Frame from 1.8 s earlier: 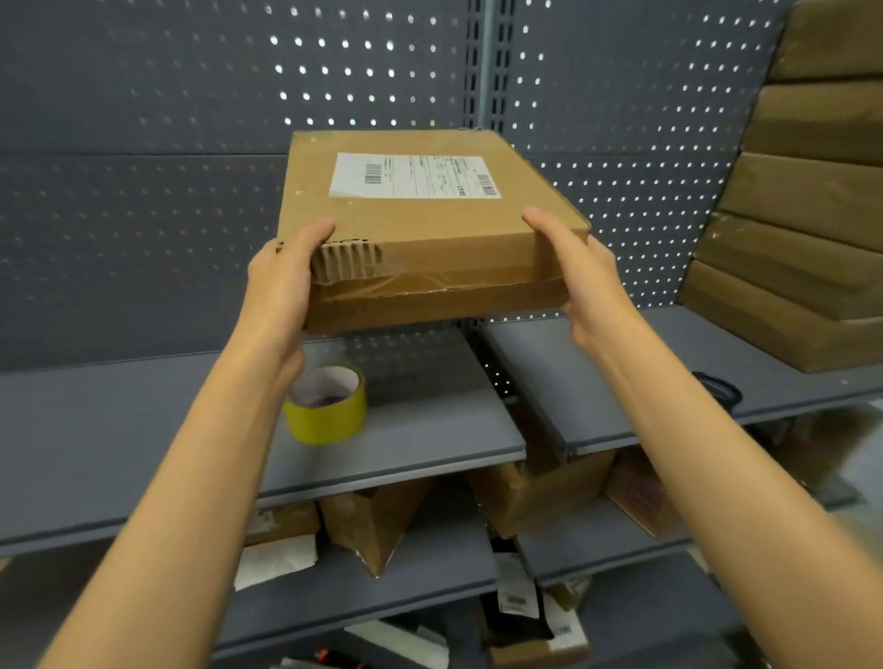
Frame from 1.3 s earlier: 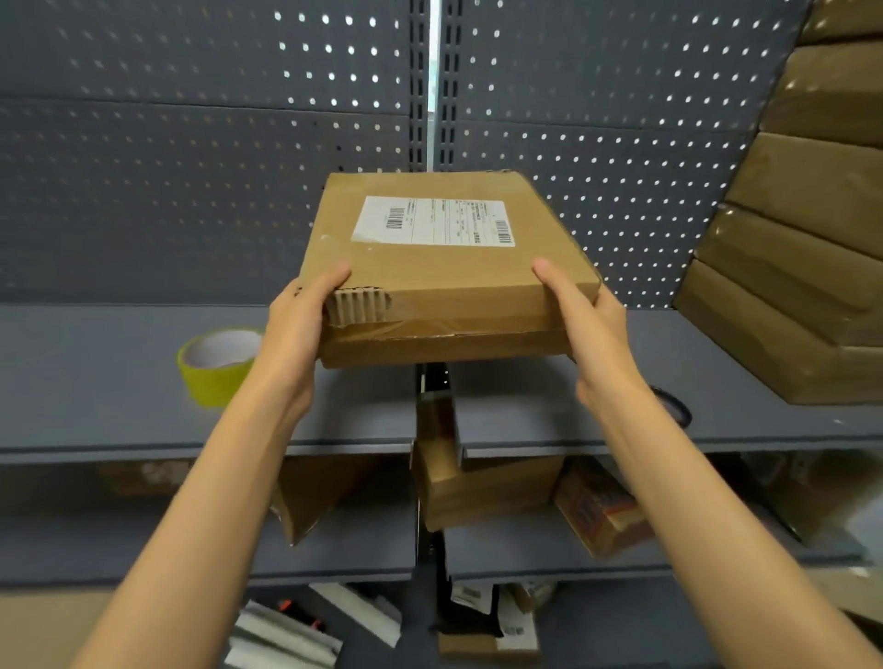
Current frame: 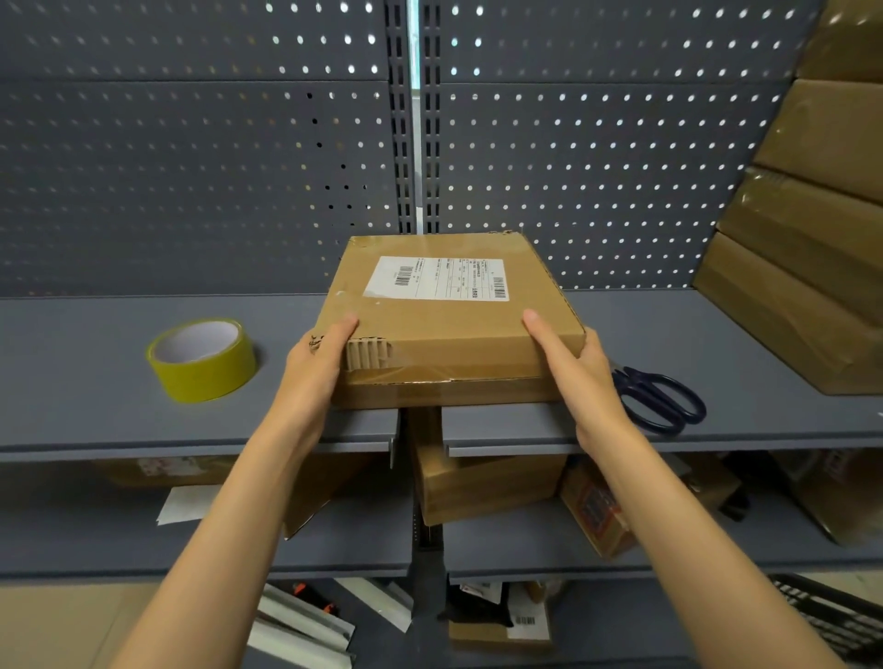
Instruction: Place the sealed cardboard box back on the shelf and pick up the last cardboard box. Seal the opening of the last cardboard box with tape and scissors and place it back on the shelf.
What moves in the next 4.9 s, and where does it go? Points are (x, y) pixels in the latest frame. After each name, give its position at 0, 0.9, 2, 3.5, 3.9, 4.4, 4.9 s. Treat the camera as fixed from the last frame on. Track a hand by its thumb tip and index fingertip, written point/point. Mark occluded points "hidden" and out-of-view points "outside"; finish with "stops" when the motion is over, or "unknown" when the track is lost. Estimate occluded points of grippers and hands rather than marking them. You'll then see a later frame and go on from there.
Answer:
yellow tape roll: (201, 360) (201, 360) (201, 360) (201, 360) (201, 360) (206, 352) (216, 313)
left hand: (353, 307)/(356, 317) (344, 363)/(355, 307) (343, 365)/(326, 311) (331, 349)/(311, 324) (326, 344)/(311, 324) (246, 361)/(212, 345) (247, 313)/(217, 301)
right hand: (531, 309)/(556, 307) (345, 350)/(346, 291) (343, 340)/(338, 297) (342, 339)/(327, 323) (333, 336)/(327, 317) (297, 302)/(303, 320) (290, 289)/(294, 305)

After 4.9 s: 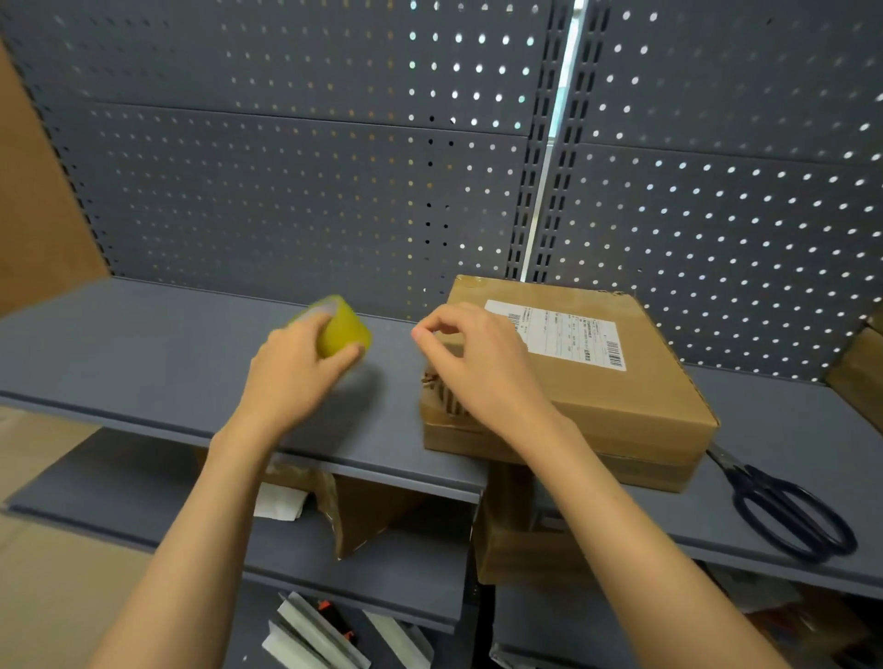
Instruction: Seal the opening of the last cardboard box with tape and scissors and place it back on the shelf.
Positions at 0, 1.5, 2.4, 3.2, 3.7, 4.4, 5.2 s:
yellow tape roll: (335, 331) (514, 473) (467, 481) (453, 493) (446, 490) (440, 494) (438, 498)
left hand: (365, 338)/(338, 321) (546, 440)/(533, 430) (478, 435)/(477, 434) (460, 417)/(474, 432) (455, 418)/(469, 438) (453, 421)/(464, 441) (451, 444)/(464, 454)
right hand: (416, 325)/(414, 339) (492, 388)/(485, 392) (480, 322)/(484, 336) (446, 308)/(448, 320) (441, 327)/(440, 335) (433, 330)/(436, 338) (398, 368)/(409, 329)

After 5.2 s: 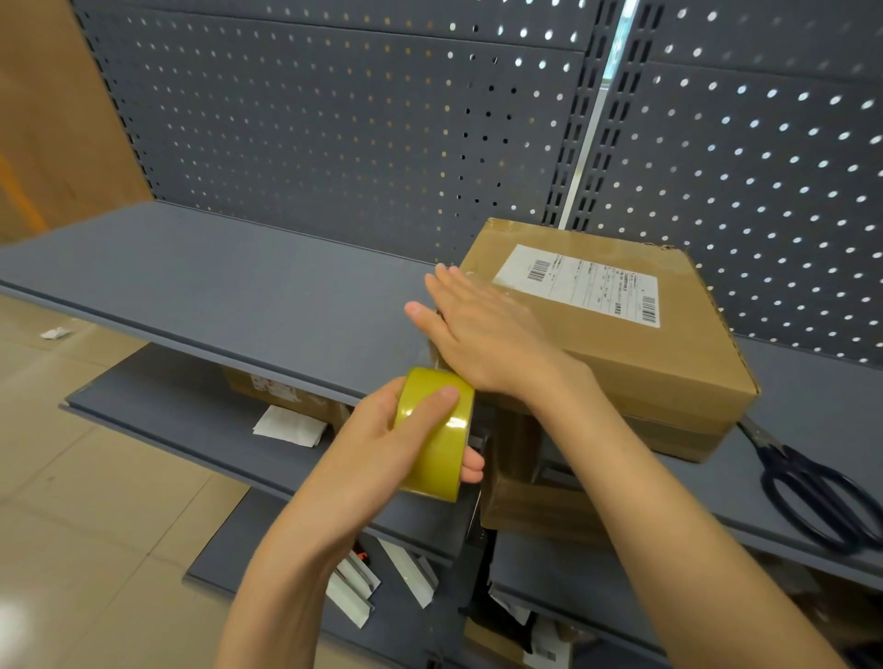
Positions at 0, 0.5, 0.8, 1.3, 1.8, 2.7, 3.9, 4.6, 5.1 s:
yellow tape roll: (433, 433) (433, 476) (428, 475) (429, 474) (427, 475) stops
dark blue scissors: (804, 480) (804, 480) (804, 480) (804, 480) (804, 480) (786, 461) (616, 418) (561, 464) (550, 459)
left hand: (454, 382)/(468, 395) (452, 413)/(457, 432) (449, 409)/(447, 426) (444, 402)/(441, 429) (445, 401)/(444, 428) (448, 404)/(447, 429) (446, 410)/(425, 422) (441, 413)/(410, 371) (447, 416)/(427, 381)
right hand: (411, 303)/(428, 266) (412, 306)/(431, 265) (412, 309)/(436, 261) (412, 303)/(436, 261) (411, 306)/(435, 248) (808, 452)/(826, 437) (579, 459)/(647, 421) (533, 495)/(588, 459) (526, 488)/(574, 458)

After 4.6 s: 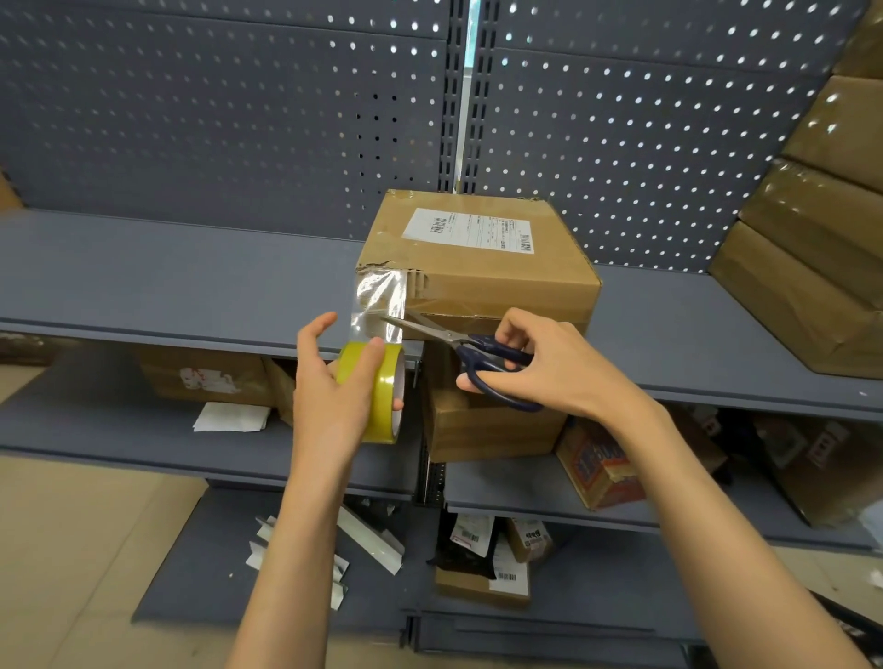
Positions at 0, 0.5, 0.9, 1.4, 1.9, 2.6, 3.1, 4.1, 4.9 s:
yellow tape roll: (370, 392) (370, 392) (369, 392) (370, 393) (338, 394) (438, 386) (466, 387) (441, 400) (430, 392)
dark blue scissors: (472, 352) (464, 351) (447, 345) (449, 348) (406, 340) (644, 288) (626, 334) (636, 342) (636, 342)
left hand: (375, 332)/(344, 306) (381, 336)/(361, 315) (377, 336)/(366, 317) (376, 335)/(365, 319) (339, 336)/(330, 323) (452, 330)/(432, 303) (486, 333)/(454, 318) (460, 355)/(436, 336) (460, 372)/(457, 370)
right hand: (455, 376)/(493, 351) (450, 374)/(483, 352) (433, 365)/(463, 347) (438, 374)/(466, 359) (403, 372)/(434, 355) (641, 311)/(654, 312) (637, 343)/(644, 337) (447, 336)/(437, 335) (445, 237)/(438, 248)

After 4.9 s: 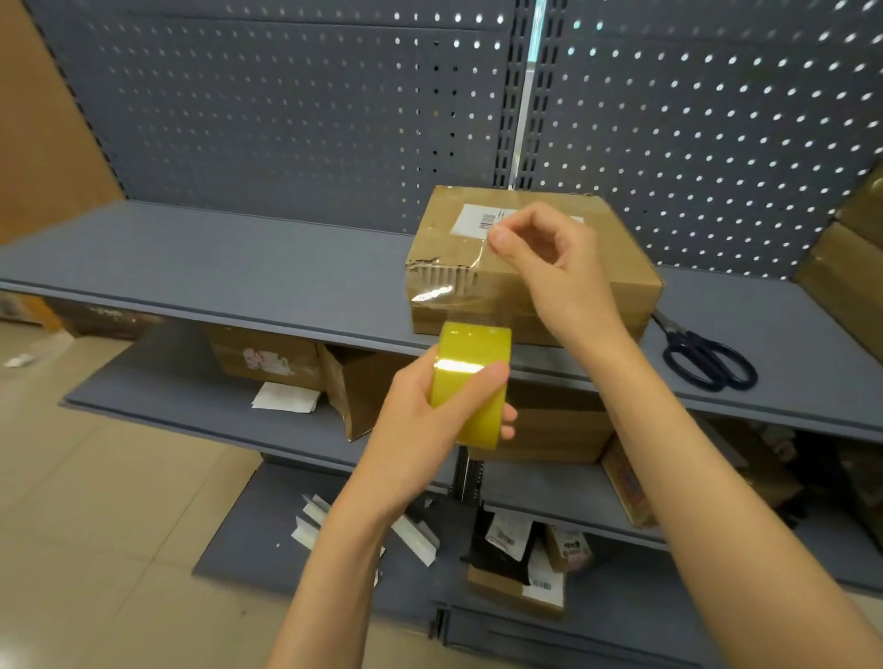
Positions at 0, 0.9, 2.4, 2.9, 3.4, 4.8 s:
yellow tape roll: (470, 385) (450, 361) (451, 355) (451, 365) stops
left hand: (503, 367)/(499, 366) (474, 321)/(449, 286) (471, 318)/(450, 283) (476, 327)/(455, 304) (471, 322)/(451, 300) (471, 323)/(445, 299)
right hand: (495, 231)/(488, 241) (461, 162)/(456, 173) (462, 163)/(457, 168) (453, 209)/(448, 217) (470, 213)/(459, 213) (709, 288)/(705, 267)

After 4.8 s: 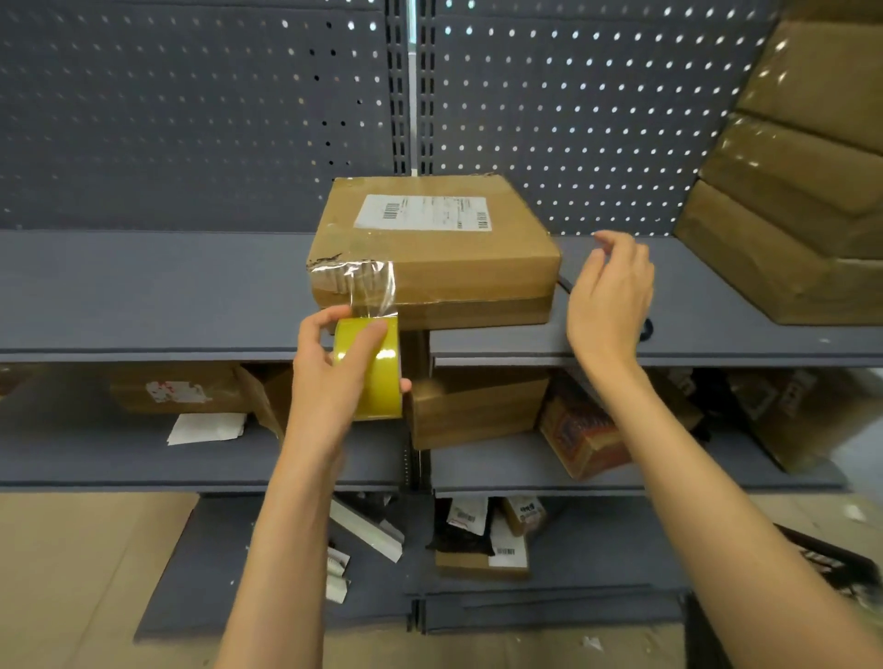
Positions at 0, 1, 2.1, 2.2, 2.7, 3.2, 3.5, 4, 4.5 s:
yellow tape roll: (367, 367) (368, 369) (367, 369) (367, 369) (367, 370) (362, 390) (350, 385) (398, 382) (403, 381)
dark blue scissors: (607, 306) (527, 198) (463, 324) (461, 321) (454, 323) (444, 341) (442, 306) (603, 246) (586, 304)
left hand: (384, 319)/(355, 297) (383, 318)/(355, 298) (378, 320)/(352, 299) (377, 318)/(355, 299) (376, 319)/(351, 301) (366, 336)/(345, 325) (352, 332)/(331, 313) (406, 330)/(390, 306) (413, 327)/(394, 307)
right hand: (602, 252)/(597, 234) (509, 229)/(540, 215) (452, 344)/(475, 333) (451, 343)/(473, 333) (446, 344)/(470, 336) (438, 366)/(470, 351) (430, 336)/(457, 324) (600, 262)/(612, 258) (596, 308)/(604, 309)

